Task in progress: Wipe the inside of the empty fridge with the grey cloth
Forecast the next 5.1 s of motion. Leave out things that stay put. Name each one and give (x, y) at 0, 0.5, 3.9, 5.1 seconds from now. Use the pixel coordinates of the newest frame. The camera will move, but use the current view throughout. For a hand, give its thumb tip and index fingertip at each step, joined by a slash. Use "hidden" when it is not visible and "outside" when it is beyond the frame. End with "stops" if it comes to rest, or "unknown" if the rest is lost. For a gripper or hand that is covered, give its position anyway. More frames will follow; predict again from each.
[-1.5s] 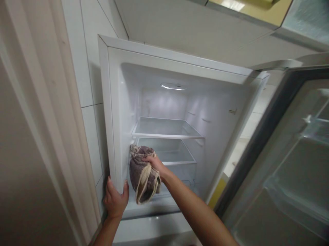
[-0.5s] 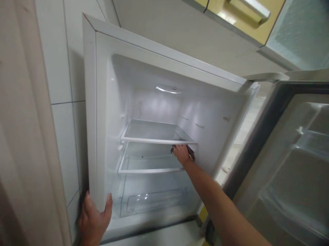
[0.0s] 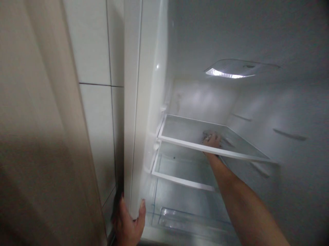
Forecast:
grey patterned cloth: (211, 138) (171, 146) (243, 158) (174, 158)
right hand: (209, 139)/(211, 135) (161, 141)/(160, 137) (226, 155)/(219, 151) (162, 157)/(162, 152)

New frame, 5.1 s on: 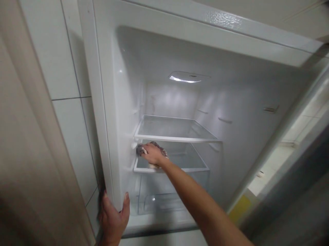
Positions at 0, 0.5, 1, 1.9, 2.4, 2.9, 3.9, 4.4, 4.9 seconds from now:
grey patterned cloth: (153, 152) (173, 144) (165, 141) (123, 125) (119, 121) outside (119, 177) (122, 210) (118, 224)
right hand: (142, 153)/(141, 149) (163, 143)/(163, 144) unknown

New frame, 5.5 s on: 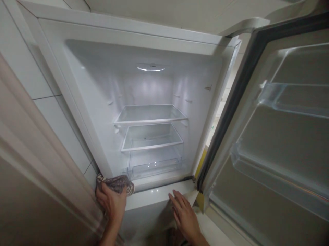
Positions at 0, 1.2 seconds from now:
grey patterned cloth: (116, 185) (157, 192)
left hand: (124, 184)/(101, 181) (161, 198)/(166, 187)
right hand: (177, 210)/(169, 194) (180, 216)/(172, 193)

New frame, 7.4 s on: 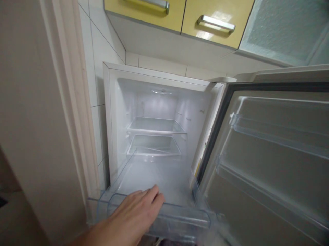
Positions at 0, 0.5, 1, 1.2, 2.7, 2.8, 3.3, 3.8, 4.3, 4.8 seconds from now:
grey patterned cloth: hidden hidden (177, 203) (169, 174) (156, 193) (154, 196) (147, 198) (136, 199) (146, 174) (145, 187)
clear plastic fridge drawer: (154, 202) (159, 161) (157, 147) (158, 147) (152, 147) stops
left hand: (143, 226)/(162, 207) (152, 174)/(161, 164) (154, 153)/(161, 149) (156, 153)/(163, 146) (148, 190)/(150, 184) (148, 185)/(151, 180) (144, 171)/(148, 167) (128, 166)/(128, 169) (123, 152)/(123, 153) (119, 159)/(116, 159)

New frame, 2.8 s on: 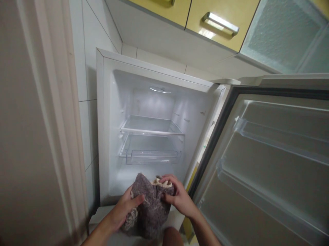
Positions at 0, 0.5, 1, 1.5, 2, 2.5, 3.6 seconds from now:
grey patterned cloth: (151, 204) (143, 207) (131, 209) (142, 180) (141, 196) (159, 196) (139, 198)
left hand: (144, 193)/(147, 184) (140, 176)/(144, 172) (123, 172)/(122, 174) (117, 155)/(117, 156) (112, 163)/(108, 163) (171, 185)/(174, 176) (122, 228)/(130, 213)
right hand: (164, 197)/(161, 184) (159, 207)/(164, 200) (157, 213)/(165, 212) (177, 169)/(177, 170) (182, 162)/(187, 165) (171, 170)/(168, 166) (157, 216)/(153, 215)

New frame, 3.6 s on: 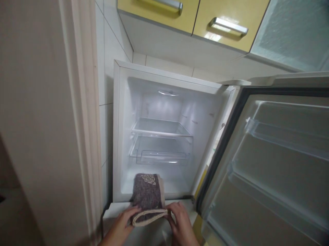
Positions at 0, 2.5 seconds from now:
grey patterned cloth: (149, 198) (145, 173)
left hand: (133, 225)/(140, 212) (133, 206)/(142, 194)
right hand: (167, 217)/(162, 216) (142, 176)/(140, 169)

